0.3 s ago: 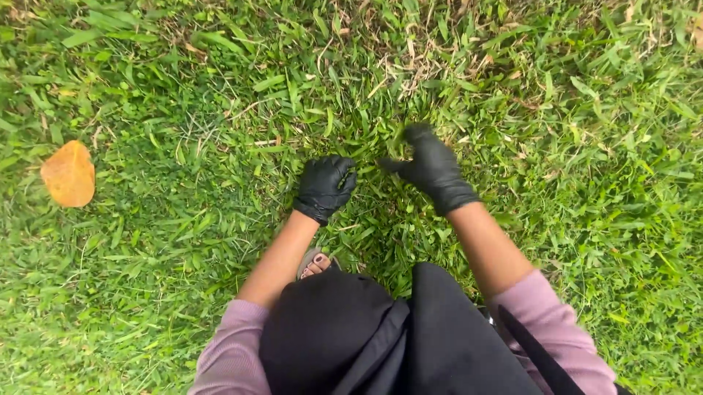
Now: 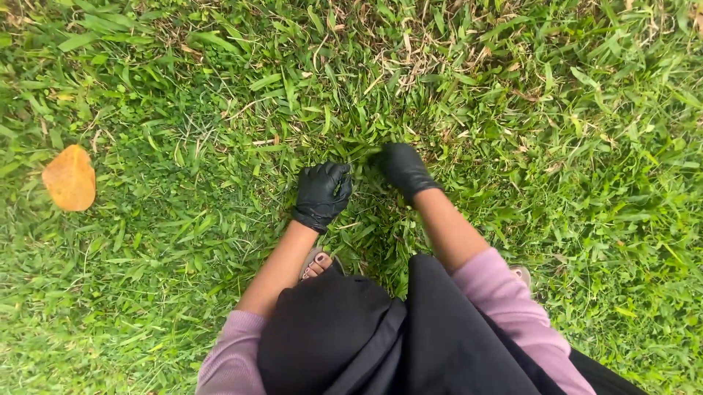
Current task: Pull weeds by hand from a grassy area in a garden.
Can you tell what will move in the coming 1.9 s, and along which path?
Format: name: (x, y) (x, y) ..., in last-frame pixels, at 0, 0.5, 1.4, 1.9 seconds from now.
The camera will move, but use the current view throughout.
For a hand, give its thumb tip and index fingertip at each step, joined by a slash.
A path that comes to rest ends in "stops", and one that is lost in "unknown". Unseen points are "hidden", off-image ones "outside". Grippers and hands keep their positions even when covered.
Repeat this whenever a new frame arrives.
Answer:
handful of green weeds: (370, 155) (362, 125) (454, 56) hidden
left hand: (347, 185)/(348, 169) (350, 183)/(338, 149) (369, 196)/(355, 150) (350, 188)/(314, 126)
right hand: (369, 166)/(373, 170) (349, 135)/(372, 122) (447, 53)/(464, 31) (361, 144)/(360, 141)

